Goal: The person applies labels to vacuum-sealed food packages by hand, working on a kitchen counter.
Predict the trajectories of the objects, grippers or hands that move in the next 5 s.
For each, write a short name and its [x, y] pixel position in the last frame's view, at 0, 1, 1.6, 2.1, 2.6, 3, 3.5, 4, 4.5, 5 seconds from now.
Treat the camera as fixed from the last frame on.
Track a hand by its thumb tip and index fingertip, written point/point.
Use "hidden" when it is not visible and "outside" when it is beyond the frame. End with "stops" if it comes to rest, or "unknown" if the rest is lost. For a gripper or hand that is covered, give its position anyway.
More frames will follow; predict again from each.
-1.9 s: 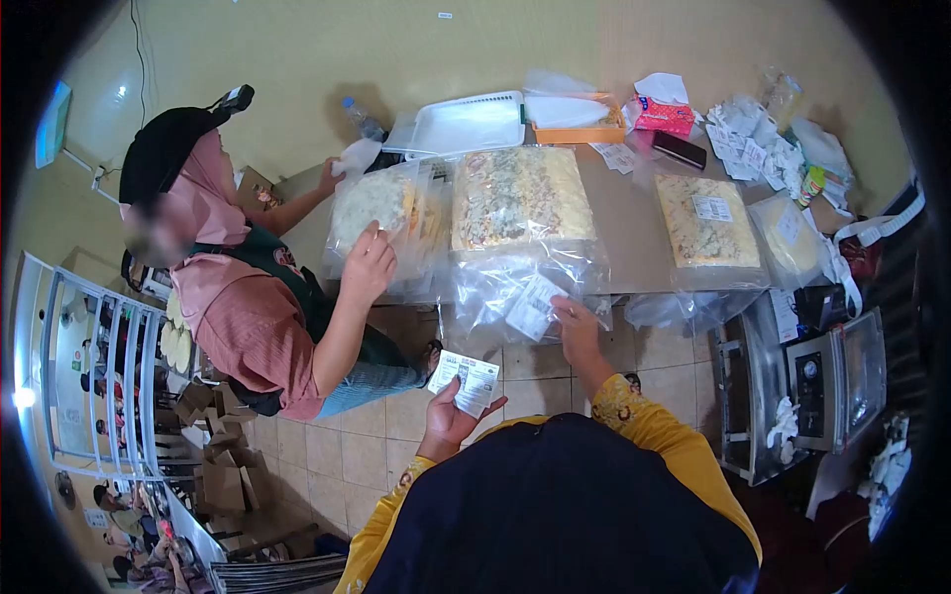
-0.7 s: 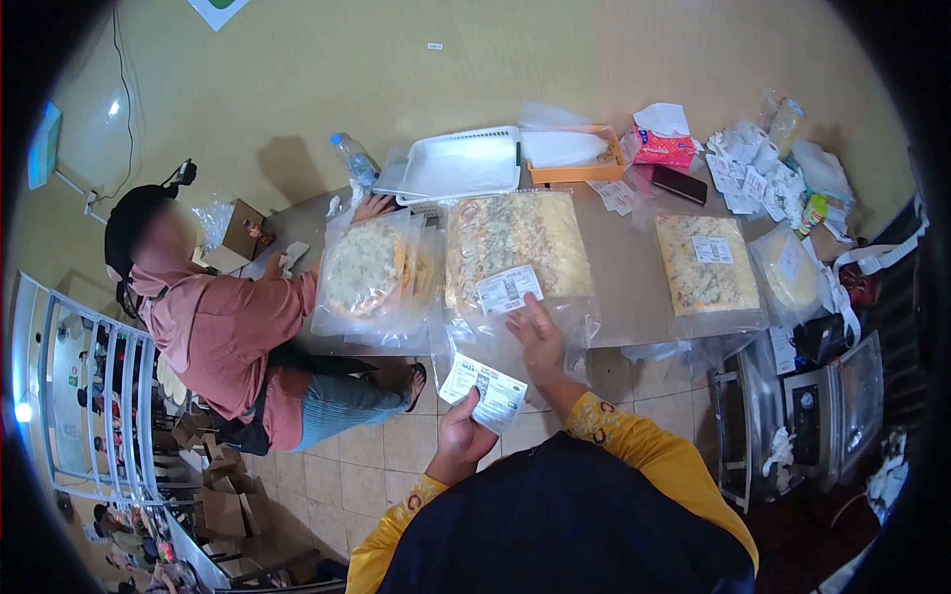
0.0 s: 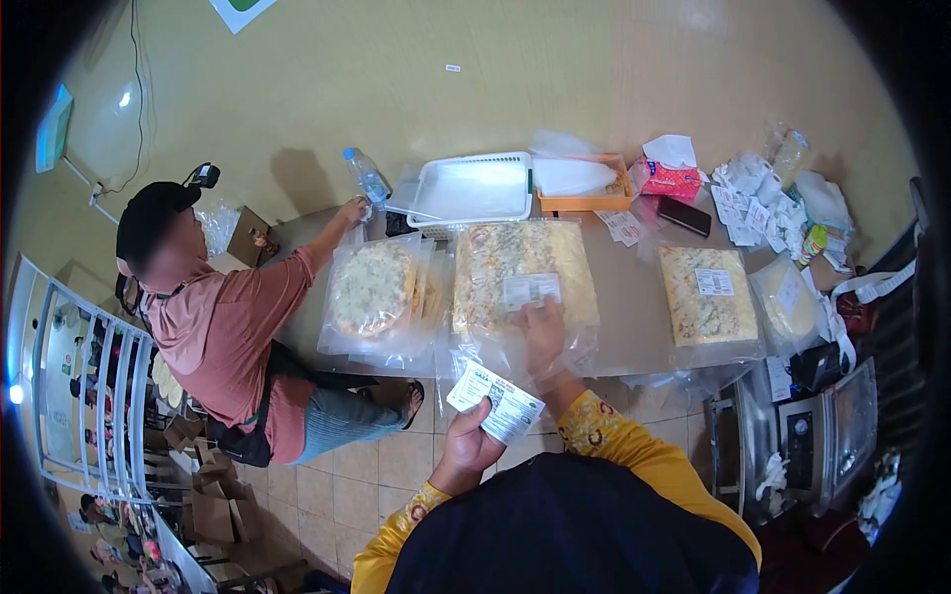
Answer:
stack of white printed labels: [495, 401] [506, 401] [495, 422] [470, 456] [472, 467] [547, 450] [649, 403] [670, 396] [619, 411] [553, 459]
white printed label: [532, 291] [528, 260] [531, 261] [531, 261] [531, 261] [624, 263] [721, 287] stops
square pizza in clear bag: [523, 285] [523, 285] [523, 285] [523, 285] [529, 283] [621, 283] [711, 301] stops
long white sticker strip: hidden hidden hidden hidden hidden hidden [682, 397] [708, 400] [685, 411] [596, 449]
left hand: [482, 400]/[497, 380] [497, 402]/[510, 381] [486, 421]/[496, 406] [468, 457]/[472, 442] [469, 468]/[473, 452] [542, 450]/[542, 434] [648, 401]/[646, 390] [670, 394]/[670, 384] [617, 409]/[621, 396] [540, 456]/[560, 436]
right hand: [527, 306]/[541, 292] [523, 280]/[537, 263] [531, 374]/[545, 338] [634, 356]/[629, 363] [615, 312]/[613, 310] [713, 278]/[697, 268] [781, 332]/[774, 322] [771, 342]/[765, 332] [771, 354]/[777, 348] [590, 455]/[596, 446]

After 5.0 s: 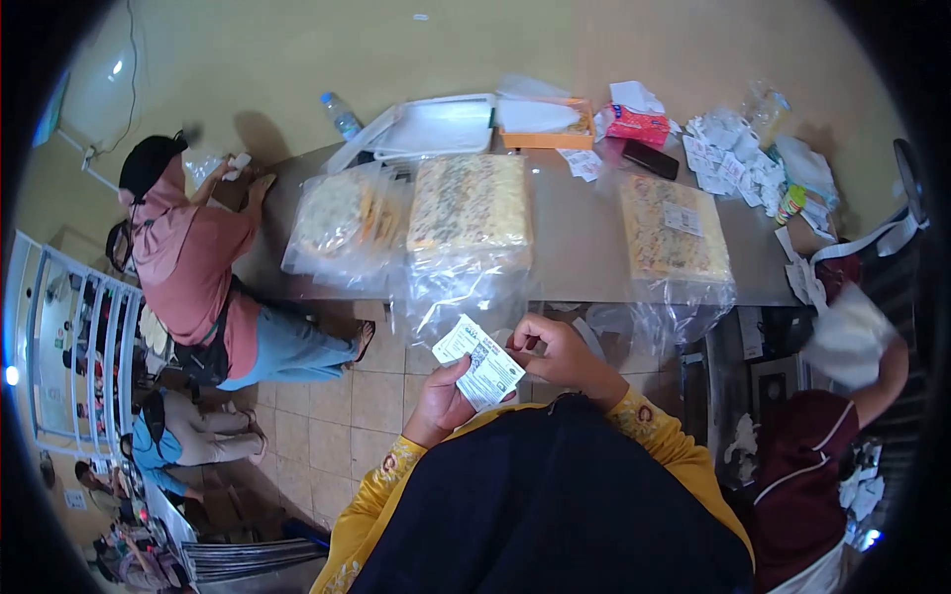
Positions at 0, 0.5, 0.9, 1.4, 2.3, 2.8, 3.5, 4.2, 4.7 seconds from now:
stack of white printed labels: [478, 361] [404, 401] [414, 407] [432, 393] [434, 384] [421, 374] [419, 378] [413, 386] [443, 368]
long white sticker strip: [523, 353] [446, 394] [441, 384] hidden hidden hidden hidden hidden hidden
left hand: [463, 354]/[487, 339] [382, 396]/[416, 376] [393, 399]/[428, 382] [415, 382]/[449, 369] [415, 371]/[452, 358] [397, 362]/[438, 352] [383, 369]/[430, 357] [398, 376]/[426, 365] [429, 362]/[445, 353]
right hand: [516, 358]/[521, 348] [452, 393]/[440, 380] [455, 399]/[444, 391] [475, 387]/[465, 382] [479, 378]/[479, 373] [429, 373]/[428, 367] [413, 381]/[417, 377] [430, 381]/[435, 372] [465, 357]/[468, 359]

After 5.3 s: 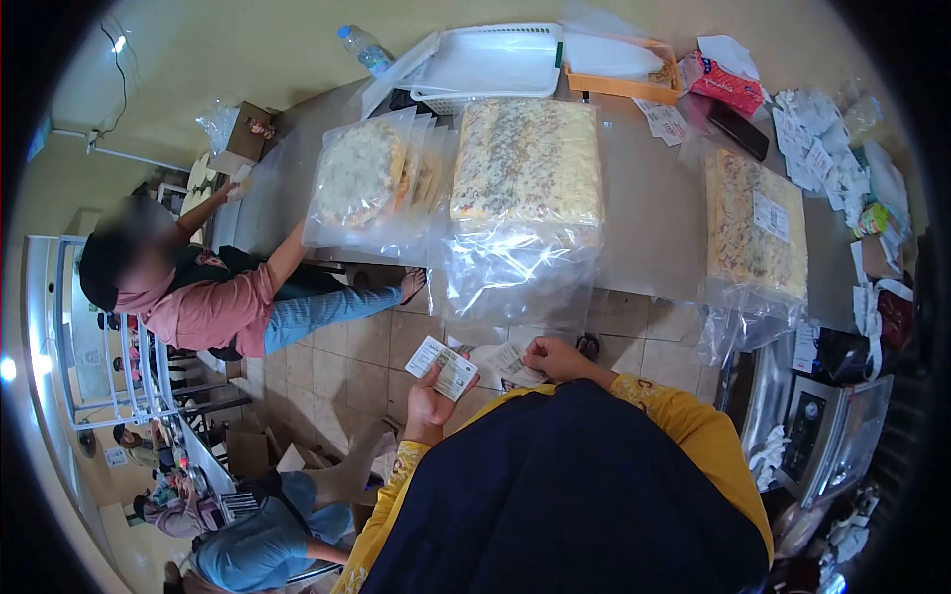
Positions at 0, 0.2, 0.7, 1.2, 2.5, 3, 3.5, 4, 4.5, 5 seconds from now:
stack of white printed labels: [441, 368] [433, 363] [409, 358] [423, 359] [481, 334] [486, 327] [467, 323] [470, 319] [437, 321] [426, 313]
white printed label: [510, 361] [508, 367] [498, 349] [487, 377] [524, 364] [525, 356] [524, 370] [535, 371] [486, 362] [504, 350]
long white sticker strip: [484, 364] [473, 356] [443, 354] [462, 339] [509, 331] [502, 330] [496, 330] [498, 331] [467, 325] [470, 333]
left hand: [436, 362]/[444, 346] [429, 358]/[437, 343] [410, 356]/[425, 343] [423, 359]/[448, 346] [477, 328]/[502, 317] [480, 320]/[503, 305] [461, 317]/[481, 299] [468, 312]/[488, 301] [433, 313]/[458, 300] [420, 306]/[452, 294]
right hand: [522, 357]/[527, 361] [514, 347]/[515, 351] [499, 320]/[494, 327] [490, 329]/[491, 332] [520, 325]/[520, 330] [521, 322]/[521, 325] [522, 339]/[536, 353] [547, 365]/[546, 352] [503, 358]/[493, 336] [524, 369]/[509, 337]

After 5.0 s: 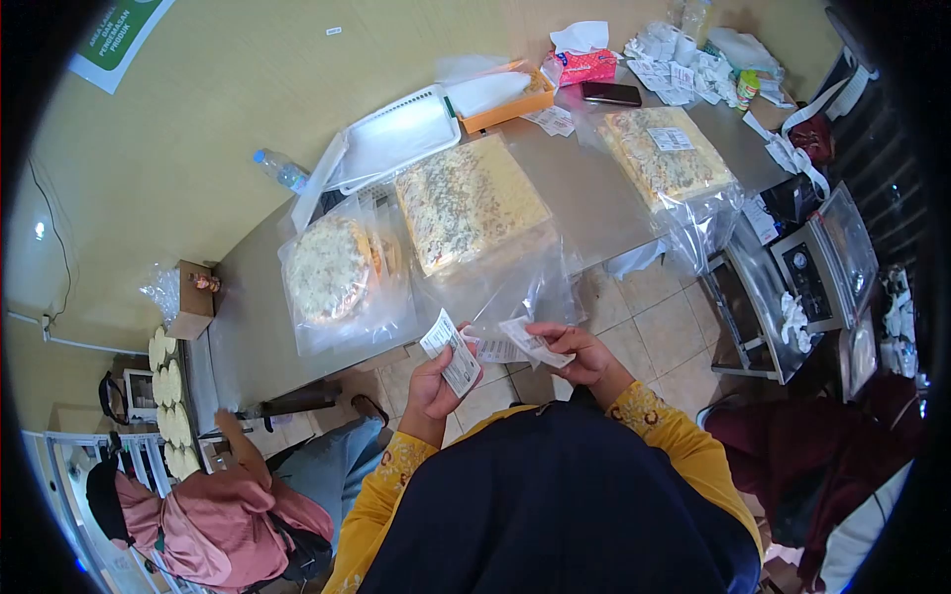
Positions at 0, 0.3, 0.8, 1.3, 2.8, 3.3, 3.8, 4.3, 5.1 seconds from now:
stack of white printed labels: [450, 352] [444, 355] [448, 351] [455, 353] [458, 372] [412, 402] [400, 422] [448, 389] [600, 254]
white printed label: [536, 342] [505, 357] [509, 343] [508, 281] [455, 187] [455, 187] [455, 187] [503, 166] [661, 129]
square pizza in clear bag: [473, 208] [473, 208] [473, 208] [473, 208] [473, 208] [473, 208] [472, 208] [505, 183] [675, 148]
long white sticker strip: [498, 349] [478, 368] [476, 349] [494, 352] [500, 370] [457, 392] [439, 413] [507, 361] [630, 254]
left hand: [443, 346]/[464, 326] [438, 351]/[465, 331] [444, 346]/[465, 324] [454, 349]/[467, 326] [455, 371]/[472, 351] [405, 400]/[417, 378] [391, 422]/[402, 399] [437, 386]/[440, 362] [599, 244]/[593, 231]
right hand: [561, 351]/[533, 332] [522, 356]/[491, 345] [527, 348]/[507, 326] [520, 303]/[522, 276] [466, 253]/[478, 214] [604, 316]/[604, 312] [539, 250]/[552, 257] [596, 129]/[576, 123] [757, 159]/[748, 147]

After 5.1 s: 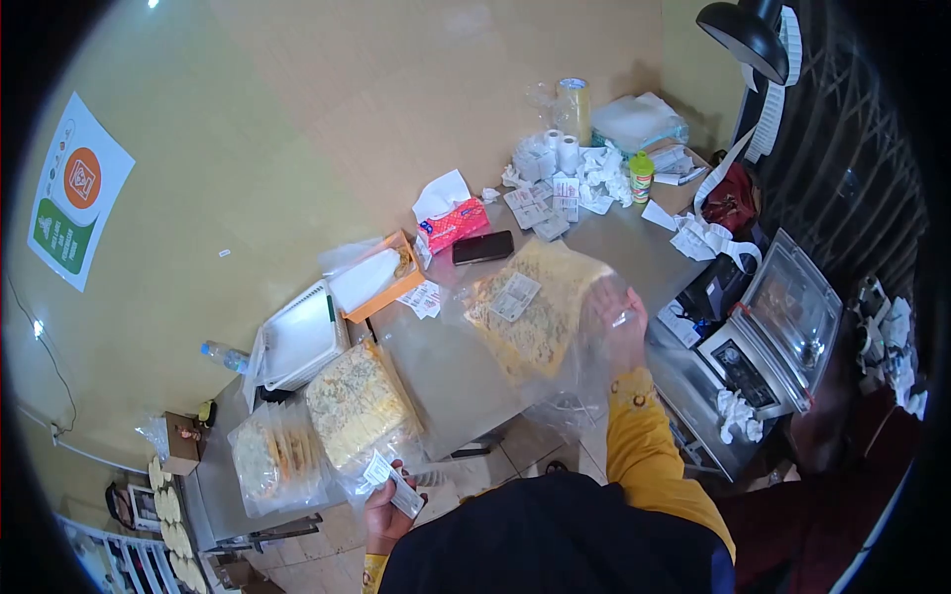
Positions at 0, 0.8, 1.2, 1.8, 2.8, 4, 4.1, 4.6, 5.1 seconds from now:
stack of white printed labels: [394, 486] [383, 484] [358, 526] [336, 568] [350, 560] [361, 561] [361, 562] [353, 566] [355, 568]
white printed label: [514, 296] [525, 279] stops
long white sticker strip: [428, 478] [427, 467] [380, 499] [360, 569] [356, 542] hidden hidden [378, 564] [379, 561]
left hand: [385, 482]/[394, 463] [375, 484]/[395, 460] [347, 527]/[365, 500] [326, 566]/[349, 551] [321, 548]/[355, 538] [332, 552]/[368, 544] [336, 554]/[366, 545] [347, 562]/[356, 549] [349, 564]/[357, 551]
right hand: [632, 293]/[619, 282] [657, 340]/[664, 334] [395, 525]/[394, 515] [360, 563]/[352, 557] [352, 565]/[355, 561] [364, 562]/[372, 551] [364, 564]/[371, 552] [427, 488]/[435, 477] [410, 471]/[420, 474]

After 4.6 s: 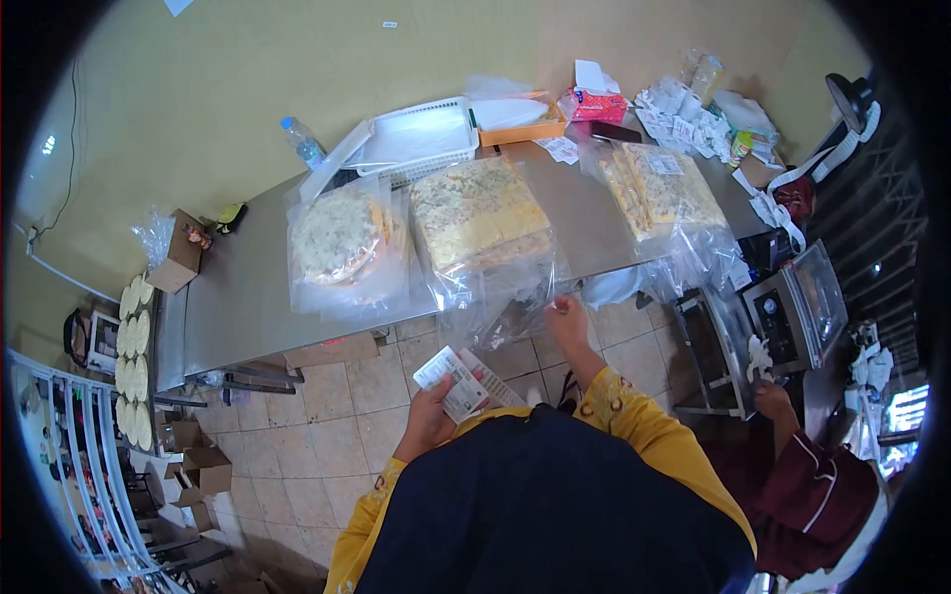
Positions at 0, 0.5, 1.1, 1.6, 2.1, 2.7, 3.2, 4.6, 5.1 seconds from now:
stack of white printed labels: [450, 383] [451, 388] [459, 391] [475, 374] [466, 376] [475, 363] [465, 351] [473, 315] [472, 301]
white printed label: hidden hidden hidden hidden hidden [496, 383] [508, 358] [513, 299] [517, 256]
long white sticker strip: [490, 380] [490, 378] [494, 358] [516, 396] hidden hidden hidden hidden hidden
left hand: [447, 375]/[460, 359] [446, 380]/[459, 364] [454, 383]/[463, 368] [453, 356]/[484, 349] [450, 367]/[472, 360] [487, 372]/[487, 348] [492, 362]/[487, 340] [507, 340]/[479, 298] [478, 324]/[475, 286]
right hand: [543, 308]/[552, 301] [523, 290]/[530, 296] [594, 281]/[595, 291] [504, 369]/[501, 361] [490, 385]/[486, 368] [500, 372]/[496, 362] [525, 353]/[525, 348] [522, 305]/[522, 306] [524, 266]/[521, 264]

